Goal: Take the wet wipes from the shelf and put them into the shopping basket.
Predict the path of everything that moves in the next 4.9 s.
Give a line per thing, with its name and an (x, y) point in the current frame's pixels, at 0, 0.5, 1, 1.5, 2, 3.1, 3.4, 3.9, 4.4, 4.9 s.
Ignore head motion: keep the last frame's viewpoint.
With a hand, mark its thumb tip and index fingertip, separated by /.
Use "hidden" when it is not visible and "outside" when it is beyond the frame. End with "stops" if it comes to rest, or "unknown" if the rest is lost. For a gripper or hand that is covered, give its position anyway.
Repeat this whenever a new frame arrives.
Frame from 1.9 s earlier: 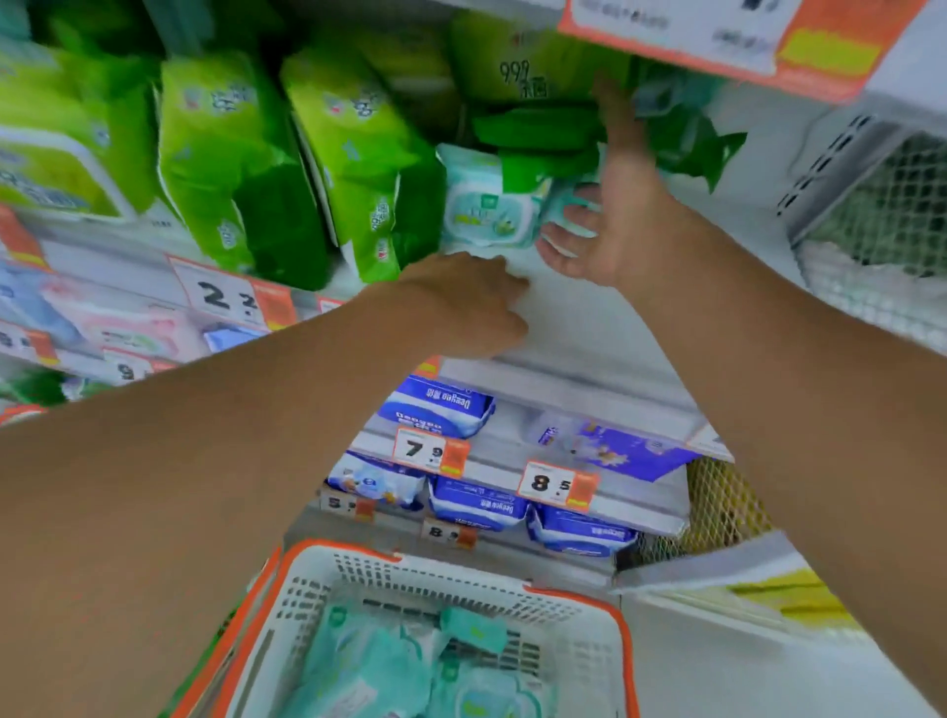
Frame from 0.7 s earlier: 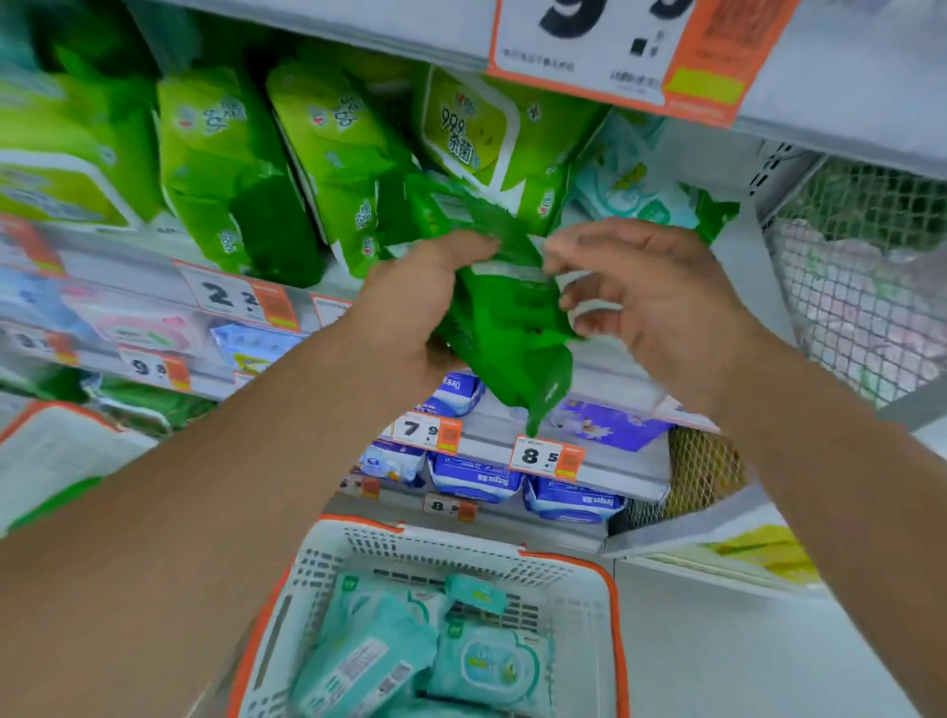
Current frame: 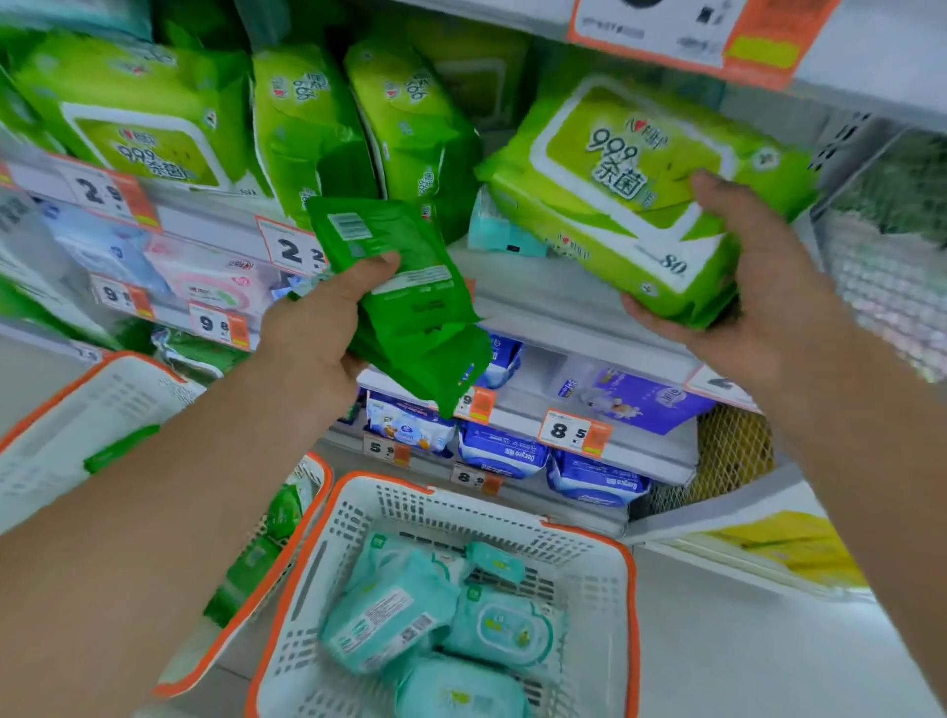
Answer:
small dark green wipes pack: (392, 274) (349, 363) outside (85, 648) (83, 543) hidden hidden hidden hidden hidden
small dark green wipes pack: (436, 363) (341, 466) outside outside outside hidden hidden hidden hidden hidden
large lime green wipes pack: (644, 189) (537, 398) (252, 451) (235, 455) stops
teal wipes pack with lid: (503, 229) (503, 229) (503, 229) (503, 229) (503, 229) (503, 229) (554, 190) (579, 184) (482, 285) (378, 477)
flat teal wipes pouch: (672, 179) (672, 179) (672, 179) (672, 179) (672, 179) (672, 179) (689, 234) (689, 219) (621, 269) (496, 501)
left hand: (402, 260)/(379, 268) (362, 384)/(337, 366) outside outside outside (582, 272)/(540, 231) (557, 233)/(521, 170) (591, 160)/(570, 165) (423, 198)/(436, 212) (410, 394)/(397, 422)
right hand: (690, 184)/(669, 191) (589, 424)/(565, 398) (134, 501)/(135, 576) (116, 581)/(73, 594) (71, 482)/(86, 496) (617, 228)/(689, 178) (675, 290)/(706, 244) (722, 224)/(732, 222) (669, 221)/(658, 209) (489, 422)/(476, 414)

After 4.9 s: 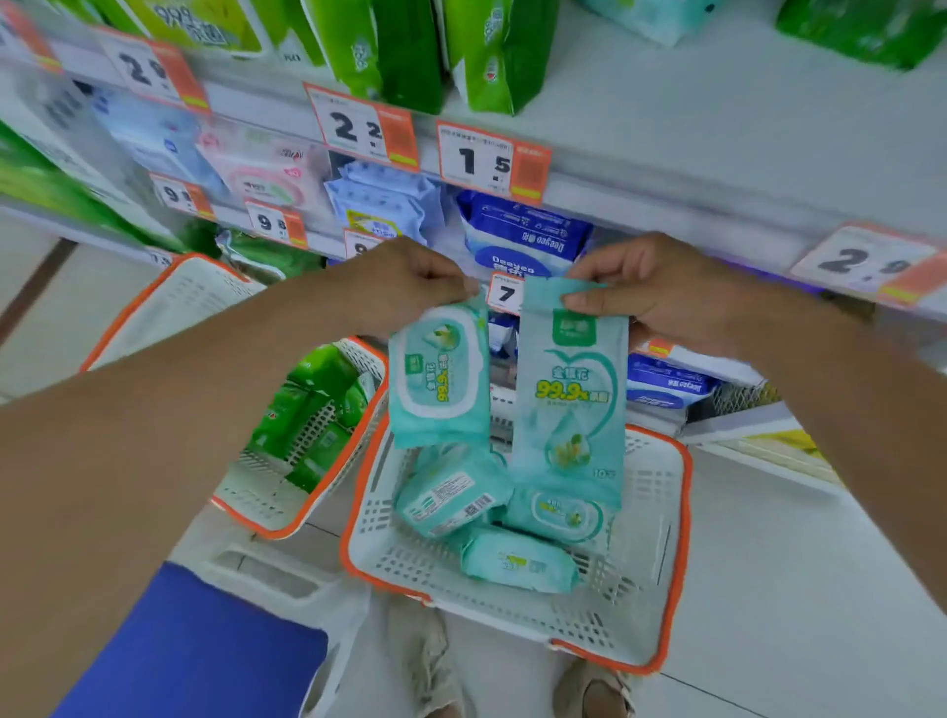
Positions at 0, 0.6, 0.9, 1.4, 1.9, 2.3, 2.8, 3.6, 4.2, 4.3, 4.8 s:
teal wipes pack with lid: (440, 373) (522, 461) stops
flat teal wipes pouch: (570, 388) (592, 417) (592, 417) (592, 417) (592, 417) (592, 417) (592, 417) hidden hidden hidden hidden
teal wipes pack with lid: (651, 18) (651, 18) outside outside (664, 42) (456, 345) (454, 501) hidden hidden hidden hidden
teal wipes pack with lid: outside outside outside outside (762, 92) (580, 316) (541, 481) stops
flat teal wipes pouch: outside outside outside outside outside outside outside (714, 32) (639, 10) (640, 14) (613, 32)
left hand: (481, 281)/(466, 311) (670, 120)/(622, 62) (673, 87)/outside (671, 31)/outside (661, 110)/(622, 85) (472, 372)/(461, 340) (501, 378)/(491, 345) (684, 124)/outside (607, 24)/(585, 42) (611, 32)/(594, 43) (605, 82)/(605, 80)
right hand: (565, 309)/(550, 302) (620, 57)/outside (654, 0)/outside outside (762, 72)/(759, 53) (590, 330)/(587, 306) (611, 438)/(617, 418) (735, 59)/(732, 48) outside outside outside

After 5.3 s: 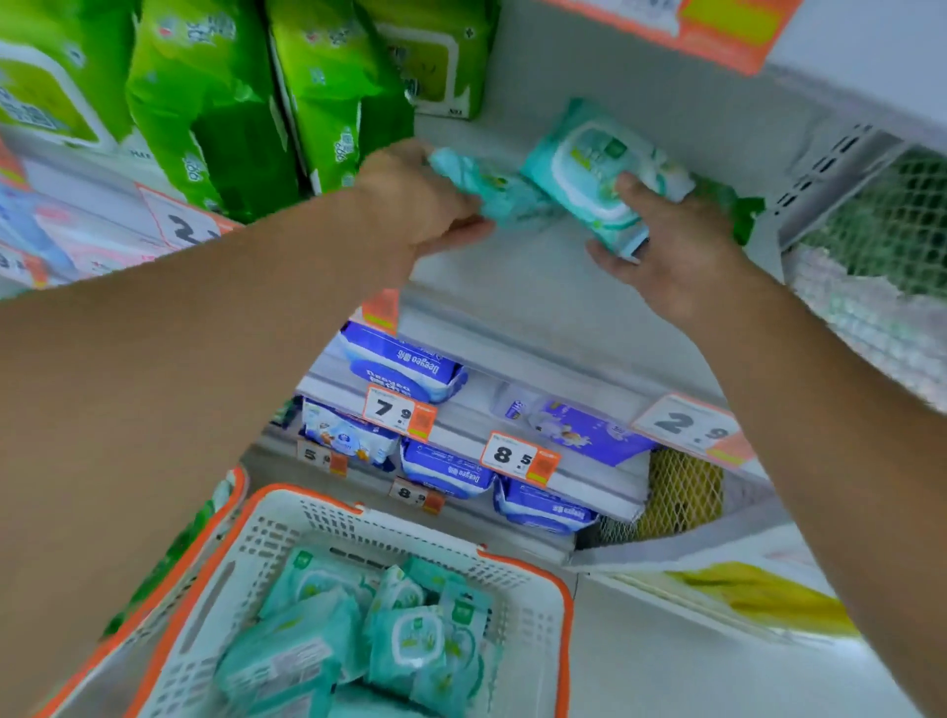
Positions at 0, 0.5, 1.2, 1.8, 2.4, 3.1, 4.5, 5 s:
flat teal wipes pouch: (496, 189) (324, 534) hidden hidden hidden hidden hidden hidden
teal wipes pack with lid: (607, 175) (475, 536) hidden hidden hidden hidden hidden hidden
small dark green wipes pack: (732, 207) (732, 207) (732, 207) (600, 227) (44, 211) outside hidden hidden
large lime green wipes pack: (207, 107) (207, 107) (207, 107) (207, 107) (207, 107) (207, 107) (310, 297) (159, 416)
left hand: (478, 196)/(465, 162) (287, 577)/(284, 528) (565, 277)/(552, 243) (524, 288)/(499, 203) (139, 266)/(138, 237) outside (14, 191)/(103, 213) outside
right hand: (611, 178)/(620, 170) (509, 540)/(500, 533) (661, 205)/(729, 172) (592, 218)/(604, 216) (191, 143)/(232, 158) outside (198, 248)/(240, 245) outside/(29, 387)

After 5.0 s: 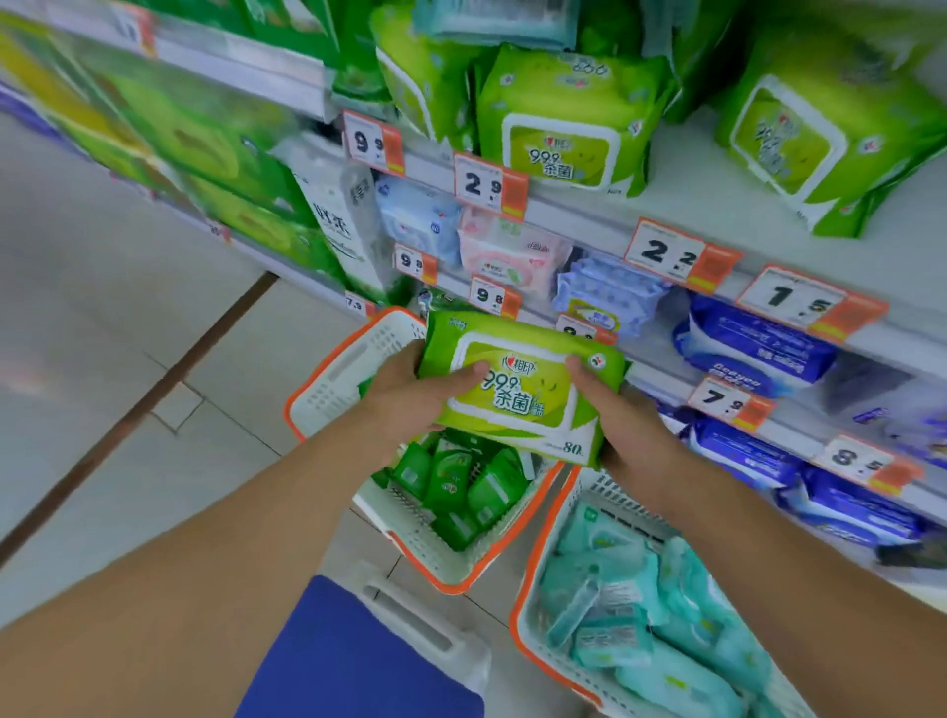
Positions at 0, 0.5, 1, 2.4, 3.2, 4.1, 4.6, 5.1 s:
large lime green wipes pack: (518, 385) (421, 491) stops
large lime green wipes pack: (570, 126) (570, 126) (573, 117) (478, 353) (401, 418) stops
large lime green wipes pack: (829, 130) (829, 130) (829, 130) (829, 130) (832, 124) (529, 337) (466, 455) (466, 455)
left hand: (482, 368)/(460, 355) (461, 188)/(438, 157) (505, 157)/(494, 152) (393, 338)/(384, 341) (635, 224)/(639, 217) (498, 288)/(503, 287) (483, 270)/(486, 238) (682, 210)/(693, 158)
right hand: (557, 360)/(555, 367) (599, 193)/(696, 151) (570, 161)/(648, 115) (444, 327)/(453, 330) (769, 168)/(911, 156) (556, 319)/(551, 315) (561, 291)/(560, 286) (792, 97)/(922, 62)

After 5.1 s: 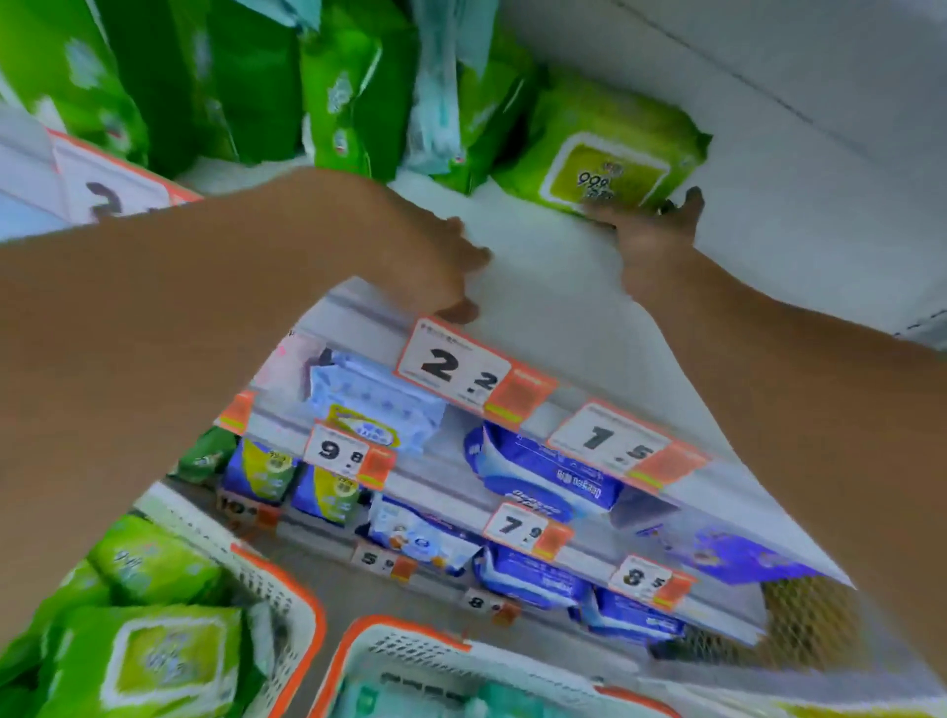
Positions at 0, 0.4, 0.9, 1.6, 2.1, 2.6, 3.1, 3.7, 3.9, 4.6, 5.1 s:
large lime green wipes pack: (604, 151) (596, 142) (656, 249) (30, 639) (111, 563) stops
large lime green wipes pack: (74, 81) (74, 81) (74, 81) (74, 81) (74, 81) outside (152, 1) (377, 191) (359, 193) outside outside
left hand: (474, 303)/(485, 236) (478, 306)/(491, 239) (408, 178)/(378, 235) outside outside outside outside (286, 28)/(205, 29) outside outside (383, 302)/(393, 262)
right hand: (579, 191)/(671, 190) (568, 168)/(601, 165) (753, 245)/(676, 237) outside/(19, 695) (149, 23)/outside outside/(157, 11) (168, 47)/(238, 30) (493, 99)/(443, 148) (491, 98)/(441, 156) outside (565, 294)/(666, 294)

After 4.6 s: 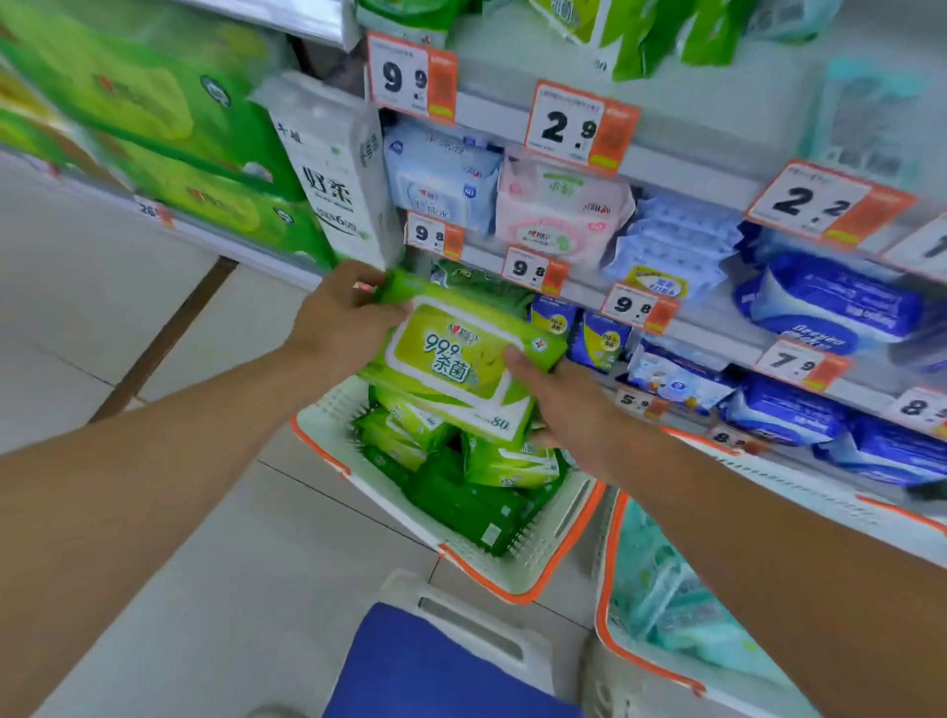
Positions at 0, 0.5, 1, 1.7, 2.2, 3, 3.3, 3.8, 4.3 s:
large lime green wipes pack: (459, 355) (431, 437) stops
flat teal wipes pouch: (866, 121) (866, 121) outside (787, 540) hidden hidden hidden hidden hidden
flat teal wipes pouch: (792, 18) (792, 18) (792, 18) (792, 18) (792, 18) outside outside (805, 297) (655, 428)
flat teal wipes pouch: outside outside outside outside outside outside outside outside (839, 517)
left hand: (410, 304)/(388, 284) (788, 153)/(765, 127) (901, 65)/(807, 62) (737, 493)/(716, 448) (659, 74)/(614, 95) (641, 80)/(602, 106) (677, 78)/(649, 90) (809, 267)/(761, 226) (636, 403)/(628, 396)
right hand: (498, 357)/(504, 371) (927, 123)/outside outside/(945, 89) (846, 553)/(844, 541) (761, 3)/outside outside (932, 61)/(942, 50) outside (907, 520)/(879, 517)

